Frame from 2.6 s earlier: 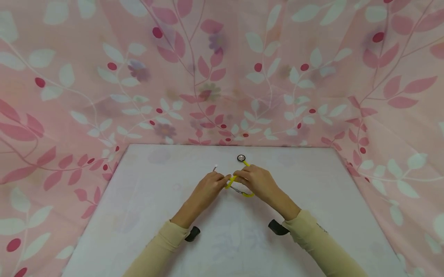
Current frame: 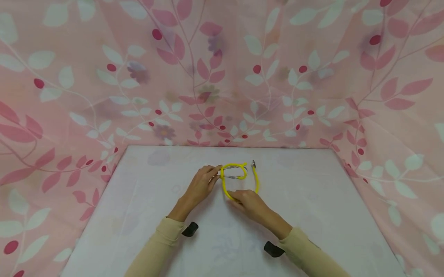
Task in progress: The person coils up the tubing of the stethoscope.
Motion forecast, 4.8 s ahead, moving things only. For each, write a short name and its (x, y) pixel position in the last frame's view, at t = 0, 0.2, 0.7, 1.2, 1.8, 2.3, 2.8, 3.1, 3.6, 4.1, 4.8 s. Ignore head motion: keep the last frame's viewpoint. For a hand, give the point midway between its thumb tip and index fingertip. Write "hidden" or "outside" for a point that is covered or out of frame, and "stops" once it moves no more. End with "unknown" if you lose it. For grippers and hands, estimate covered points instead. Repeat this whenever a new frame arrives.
yellow stethoscope: (236, 175) (233, 177) (234, 183) (240, 186) (242, 184) (238, 174) (230, 172) (228, 175) (234, 184) (241, 190) (242, 189)
left hand: (220, 173) (218, 175) (226, 185) (231, 190) (232, 185) (227, 175) (220, 171) (219, 174) (225, 185) (231, 190) (232, 189)
right hand: (227, 199) (229, 201) (238, 183) (238, 172) (239, 178) (233, 185) (233, 199) (237, 201) (240, 182) (242, 173) (242, 181)

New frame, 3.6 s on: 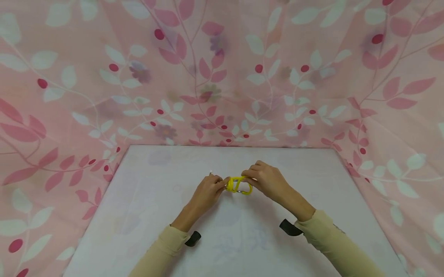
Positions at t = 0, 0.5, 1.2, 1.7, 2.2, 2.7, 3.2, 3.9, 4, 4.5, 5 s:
yellow stethoscope: (236, 184) (242, 189) (244, 188) (239, 174) (235, 174) (234, 177) (232, 180) stops
left hand: (226, 185) (233, 189) (234, 189) (229, 175) (224, 173) (224, 176) (224, 178) stops
right hand: (242, 181) (244, 172) (244, 181) (237, 187) (232, 197) (235, 200) (237, 191) (236, 192) (236, 192) (238, 189) (242, 186)

